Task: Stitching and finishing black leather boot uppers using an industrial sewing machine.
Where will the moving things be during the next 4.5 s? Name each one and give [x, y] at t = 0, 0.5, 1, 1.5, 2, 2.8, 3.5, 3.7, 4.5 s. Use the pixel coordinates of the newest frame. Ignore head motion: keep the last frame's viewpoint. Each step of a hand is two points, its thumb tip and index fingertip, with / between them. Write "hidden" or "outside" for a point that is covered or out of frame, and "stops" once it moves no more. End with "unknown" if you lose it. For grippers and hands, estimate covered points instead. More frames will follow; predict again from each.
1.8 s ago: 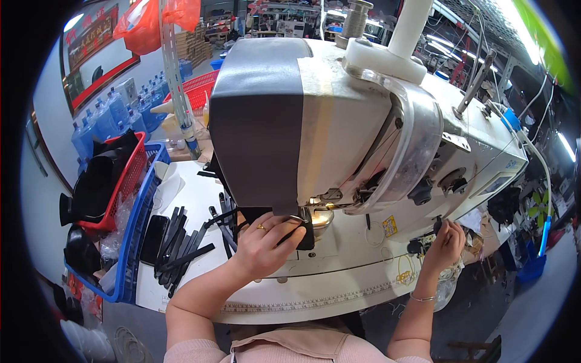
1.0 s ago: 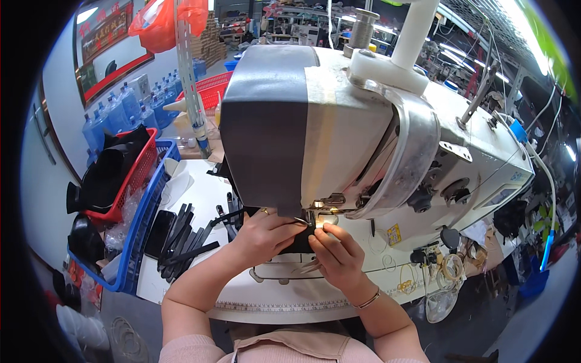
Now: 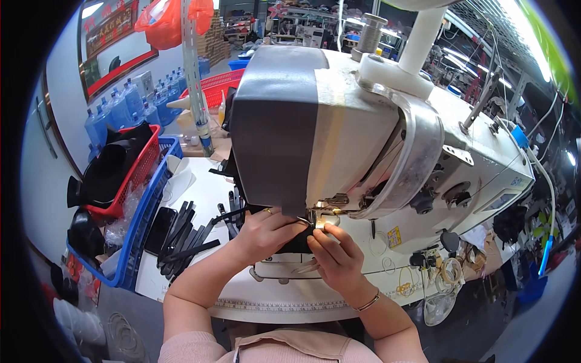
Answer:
black boot upper with buckle strap: [294, 239] [291, 236] [294, 232] [295, 229] [297, 226] [227, 294] [253, 297] [253, 299] [240, 276]
thread snips: hidden hidden hidden hidden [335, 278] [227, 238] [248, 252] [250, 256] [310, 271]
left hand: [291, 231]/[303, 225] [293, 227]/[302, 221] [297, 220]/[293, 219] [293, 219]/[293, 219] [288, 233]/[297, 219] [198, 230]/[205, 222] [221, 252]/[230, 243] [222, 253]/[231, 244] [187, 240]/[193, 235]
right hand: [316, 249]/[312, 240] [313, 249]/[312, 235] [314, 243]/[312, 231] [321, 249]/[318, 240] [325, 271]/[327, 264] [233, 246]/[231, 225] [258, 262]/[250, 249] [261, 260]/[255, 244] [297, 276]/[292, 271]

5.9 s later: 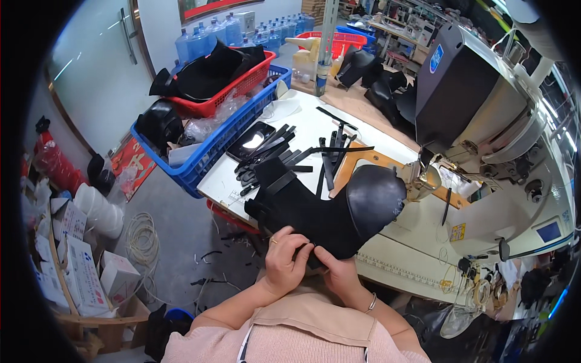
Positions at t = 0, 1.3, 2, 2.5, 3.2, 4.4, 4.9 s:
black boot upper with buckle strap: [322, 213] [327, 223] [342, 224] [328, 221] [341, 253] [356, 273] [355, 268]
thread snips: hidden hidden [371, 284] hidden hidden [365, 263] [373, 256]
left hand: [309, 244]/[305, 243] [254, 189]/[249, 191] [273, 206]/[268, 203] [277, 241]/[301, 250] [313, 210]/[336, 210] [339, 264]/[348, 258] [322, 264]/[328, 225]
right hand: [320, 246]/[319, 238] [331, 252]/[343, 239] [354, 293]/[360, 298] [287, 179]/[309, 186] [358, 244]/[349, 246] [342, 265]/[353, 263] [349, 259]/[359, 258]

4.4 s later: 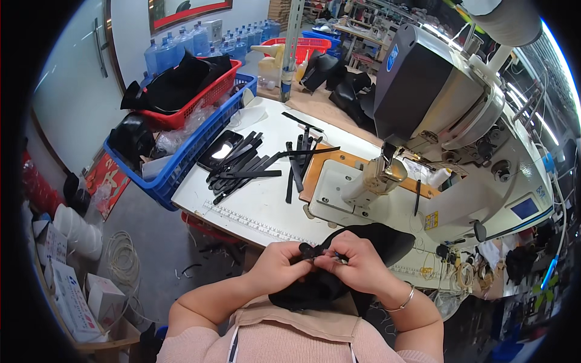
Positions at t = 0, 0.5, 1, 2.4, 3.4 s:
black boot upper with buckle strap: [334, 270] [333, 266] [298, 238] [131, 121] [131, 121]
thread snips: [340, 259] [347, 251] hidden [398, 245] [403, 257]
left hand: [315, 262]/[323, 255] [299, 263]/[300, 227] [233, 211]/[241, 202] [248, 155]/[249, 145] [344, 101]/[334, 89]
right hand: [318, 262]/[329, 260] [324, 256]/[334, 255] [362, 219]/[360, 232] [391, 248]/[399, 245] [400, 255]/[406, 250]

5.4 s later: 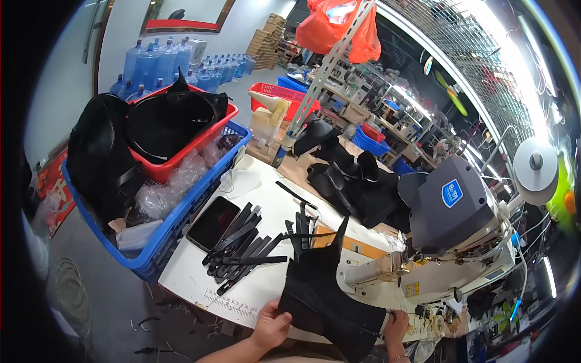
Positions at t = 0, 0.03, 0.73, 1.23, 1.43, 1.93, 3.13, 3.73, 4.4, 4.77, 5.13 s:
black leather boot upper: [327, 299] [325, 299] [340, 336] [359, 333] [364, 329] [370, 326] [367, 327] [364, 322] [363, 327] [370, 325] [376, 312]
left hand: [287, 315]/[285, 303] [285, 313]/[283, 301] [325, 290]/[318, 294] [353, 307]/[345, 294] [350, 304]/[346, 292] [351, 305]/[351, 291] [360, 296]/[359, 287] [350, 303]/[348, 293] [354, 305]/[354, 297] [359, 308]/[361, 299] [363, 323]/[369, 276]
right hand: [389, 317]/[393, 313] [390, 317]/[394, 312] [370, 330]/[369, 307] [372, 313]/[377, 298] [375, 319]/[384, 303] [377, 316]/[382, 309] [369, 324]/[369, 322] [372, 307]/[373, 301] [371, 305]/[377, 301] [372, 304]/[377, 298] [375, 307]/[380, 302]

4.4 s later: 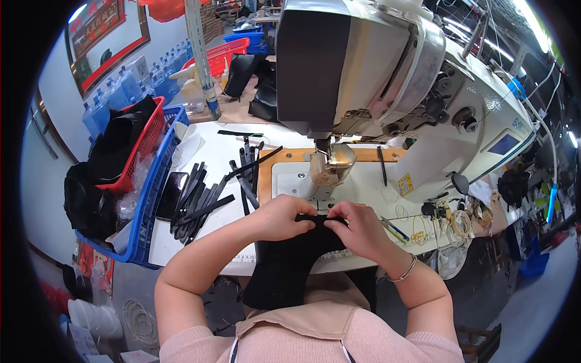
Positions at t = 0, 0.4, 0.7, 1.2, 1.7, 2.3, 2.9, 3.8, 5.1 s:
black leather boot upper: [290, 256] [294, 253] [279, 232] [287, 228] [284, 222] [279, 229] stops
left hand: [311, 227]/[313, 216] [316, 228]/[319, 217] [297, 250]/[279, 191] [255, 291]/[245, 237] [223, 236]/[226, 216] [283, 275]/[280, 261] [275, 275]/[281, 265] [282, 279]/[285, 269] [282, 281]/[281, 265]
right hand: [328, 222]/[336, 215] [330, 221]/[335, 212] [314, 226]/[310, 219] [360, 227]/[359, 220] [310, 264]/[303, 256] [298, 270]/[295, 265] [303, 277]/[295, 270] [306, 270]/[297, 260] [299, 285]/[290, 275]

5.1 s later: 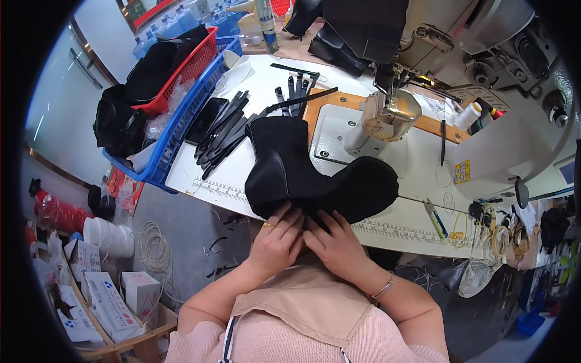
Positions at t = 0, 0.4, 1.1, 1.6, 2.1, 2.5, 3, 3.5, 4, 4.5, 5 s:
black leather boot upper: [309, 180] [310, 180] [283, 147] [307, 98] [352, 119] [349, 120] [349, 122] [349, 121] [351, 117] [366, 112] [376, 110]
left hand: [298, 235]/[302, 217] [300, 241]/[303, 221] [252, 175]/[308, 151] [288, 83]/[268, 64] unknown
right hand: [314, 245]/[309, 231] [317, 240]/[312, 219] [320, 181]/[323, 180] [367, 119]/[359, 123] [388, 133]/[383, 141] [387, 134]/[380, 137] [386, 138]/[382, 145] [387, 141]/[381, 148] [386, 139]/[382, 148] [389, 135]/[385, 146] [406, 144]/[413, 132]

